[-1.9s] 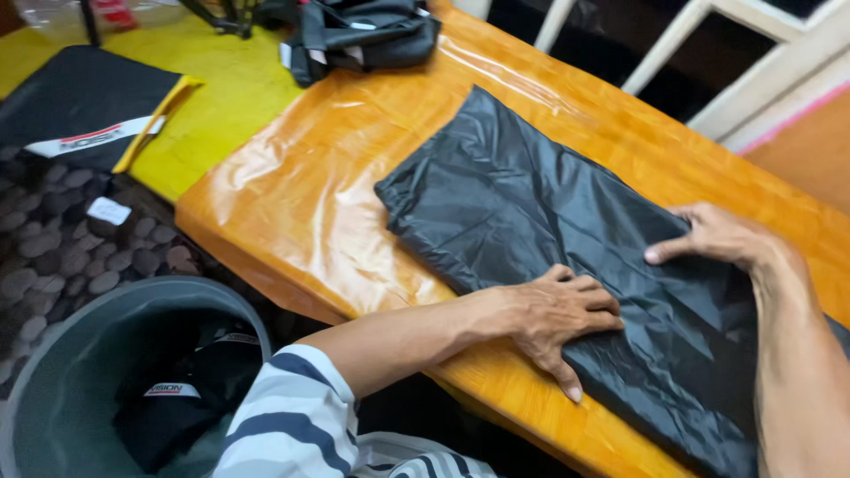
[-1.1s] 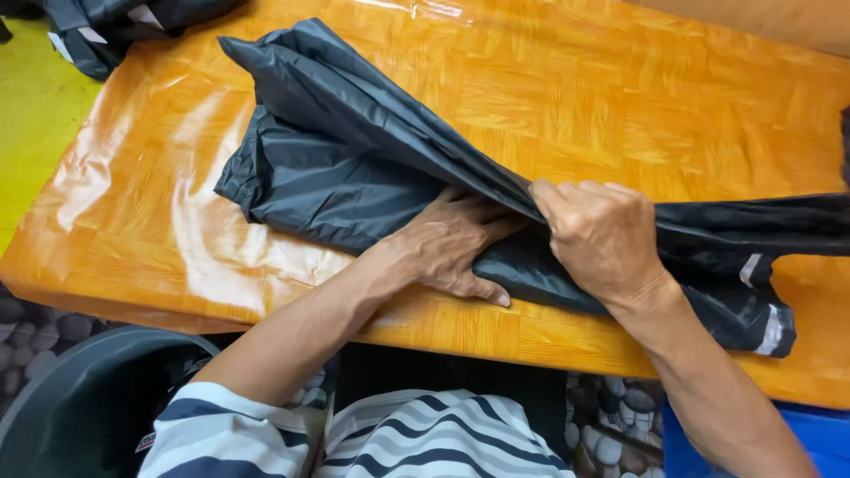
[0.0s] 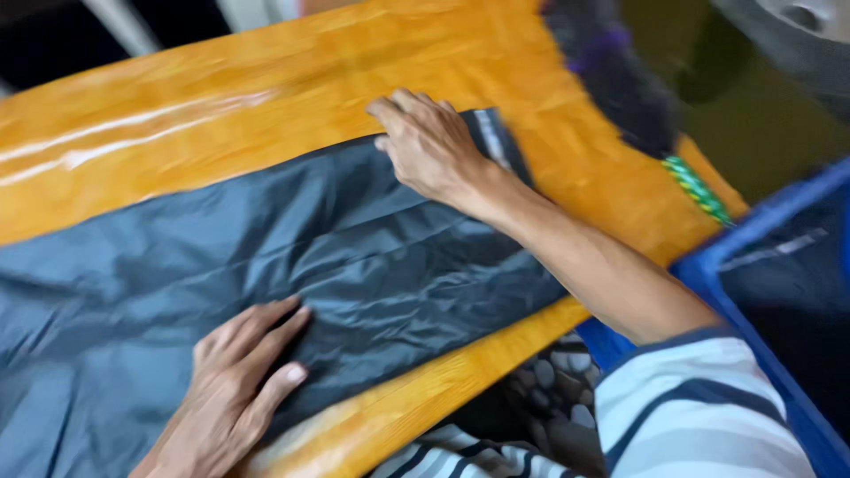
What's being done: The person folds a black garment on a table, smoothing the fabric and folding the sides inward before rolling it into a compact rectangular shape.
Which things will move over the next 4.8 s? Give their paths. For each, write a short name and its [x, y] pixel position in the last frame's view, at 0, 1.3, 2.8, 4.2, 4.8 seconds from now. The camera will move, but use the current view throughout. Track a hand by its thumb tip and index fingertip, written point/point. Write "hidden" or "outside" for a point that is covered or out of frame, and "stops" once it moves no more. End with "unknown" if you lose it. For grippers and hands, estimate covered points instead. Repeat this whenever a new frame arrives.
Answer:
black rain garment with reflective stripe: [226, 299] [282, 320] [259, 304] [273, 304] [287, 291]
feather duster with green handle: [622, 90] [336, 315] [514, 72] [514, 72] [508, 59]
left hand: [301, 376]/[310, 321] [327, 413]/[292, 425] [305, 354]/[257, 340] [302, 379]/[290, 366] [285, 388]/[281, 371]
right hand: [383, 148]/[374, 122] [425, 313]/[354, 305] [306, 244]/[304, 253] [417, 185]/[398, 142] [527, 109]/[511, 106]

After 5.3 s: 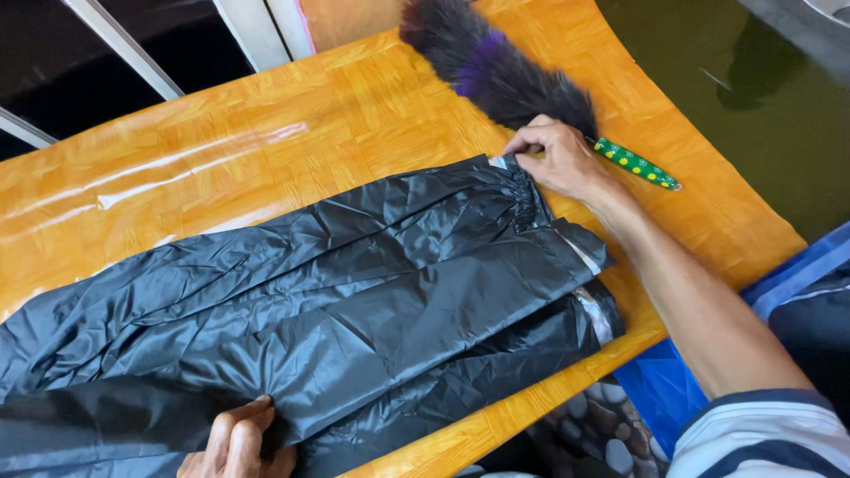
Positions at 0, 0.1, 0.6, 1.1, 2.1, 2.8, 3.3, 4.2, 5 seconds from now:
black rain garment with reflective stripe: [286, 339] [286, 339] [286, 347] [283, 364] [263, 362] [235, 376] [306, 318] [283, 335] [258, 346]
left hand: [275, 447]/[269, 432] [274, 444]/[269, 428] [281, 442]/[278, 424] [263, 442]/[267, 446] [236, 435]/[254, 454] [229, 433]/[233, 418] [230, 266]/[222, 248] [192, 274]/[154, 259] [385, 463]/[300, 356]
right hand: [518, 168]/[504, 163] [520, 161]/[504, 162] [516, 157]/[508, 152] [285, 196]/[267, 155] [254, 320]/[245, 332] [394, 399]/[345, 360] [385, 215]/[381, 193] [317, 281]/[306, 234] [270, 304]/[266, 287]

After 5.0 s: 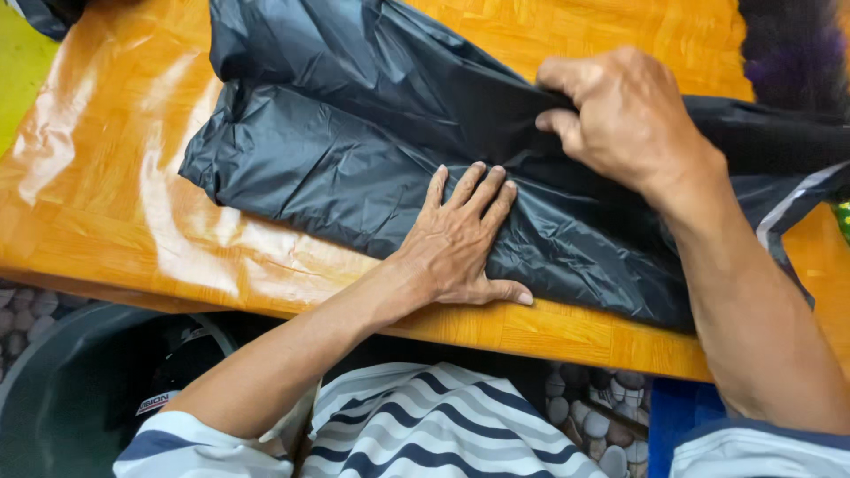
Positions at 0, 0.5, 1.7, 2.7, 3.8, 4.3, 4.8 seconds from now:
black rain garment with reflective stripe: [505, 159] [497, 218] [487, 222] [502, 234] [492, 245] [491, 234] [463, 223]
left hand: [535, 312]/[513, 193] [512, 310]/[478, 255] [471, 256]/[472, 266] [481, 292]/[518, 271] [444, 197]/[367, 124] [435, 195]/[321, 123] [377, 193]/[290, 128]
right hand: [541, 133]/[557, 115] [507, 261]/[514, 258] [717, 334]/[698, 324] [597, 281]/[648, 223] unknown

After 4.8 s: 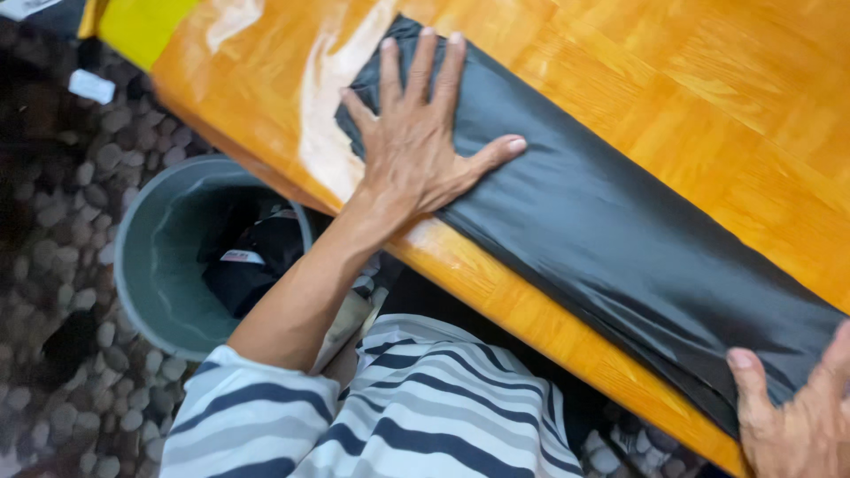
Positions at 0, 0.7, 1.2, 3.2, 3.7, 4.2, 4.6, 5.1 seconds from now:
black rain garment with reflective stripe: [598, 219] [632, 250] [707, 249] [651, 214] [610, 200] [586, 200] [575, 195] [537, 183]
left hand: [521, 151]/[460, 45] [658, 302]/[732, 222] [654, 299]/[759, 199] [702, 357]/[787, 306] [719, 367]/[804, 306] [712, 365]/[808, 313] [709, 369]/[807, 313] [725, 372]/[783, 354]
right hand: [741, 360]/outside [740, 361]/outside [773, 341]/outside outside [458, 83]/[464, 80] [396, 100]/[404, 105] [409, 90]/[399, 56] [386, 177]/[365, 75]

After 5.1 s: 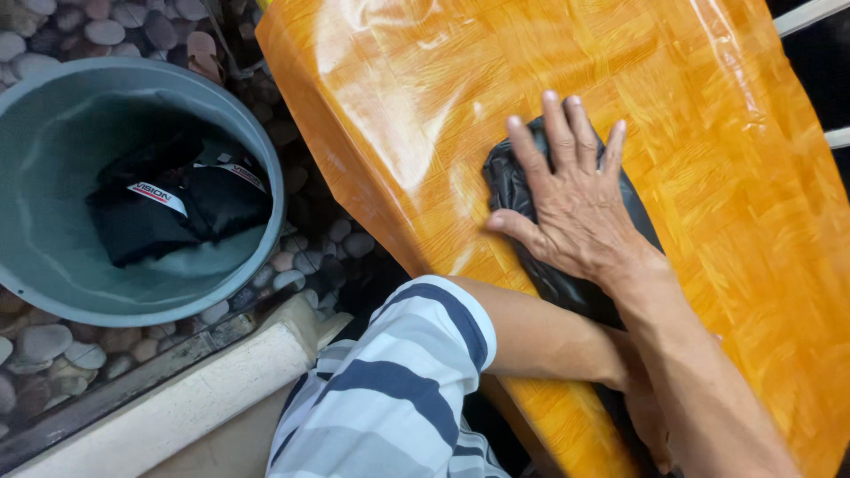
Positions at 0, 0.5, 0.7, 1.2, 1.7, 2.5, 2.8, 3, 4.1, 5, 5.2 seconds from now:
black rain garment with reflective stripe: [598, 292] [648, 289] [659, 322] [654, 334] [700, 349] [624, 310] [615, 310] [663, 332] [691, 373] [650, 342] [660, 353]
left hand: outside [669, 460]/[721, 452] [658, 447]/[704, 434] [660, 474]/[784, 426] [621, 243]/[600, 222] [685, 472]/[751, 441] [687, 467]/[758, 442] [694, 476]/[757, 449] outside outside outside
right hand: [486, 232]/[513, 131] [482, 210]/[494, 123] [531, 202]/[546, 110] [538, 242]/[580, 167] [575, 245]/[650, 165] outside outside outside outside outside outside

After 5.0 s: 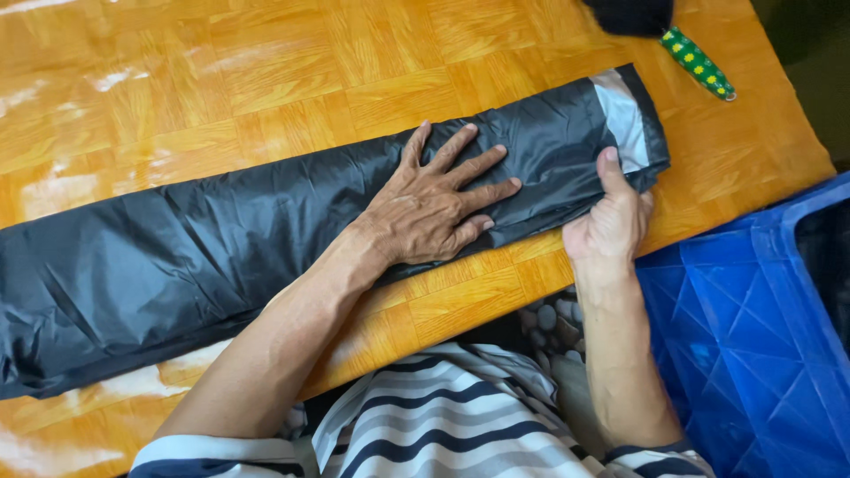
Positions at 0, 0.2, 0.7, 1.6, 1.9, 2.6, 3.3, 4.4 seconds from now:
black rain garment with reflective stripe: [319, 226] [330, 222] [321, 226] [251, 250] [255, 247] [267, 244] [274, 233] [263, 240]
left hand: [490, 230]/[518, 192] [491, 231]/[517, 193] [485, 230]/[494, 170] [422, 157]/[416, 121] [414, 143]/[404, 111] [419, 190]/[420, 150] [431, 227]/[419, 154] [439, 236]/[433, 162]
right hand: [607, 159]/[621, 149] [608, 158]/[601, 134] [531, 194]/[561, 186] [470, 107]/[456, 108] [428, 110]/[443, 131] [415, 113]/[436, 123] [435, 200]/[440, 140] [493, 111]/[481, 90]

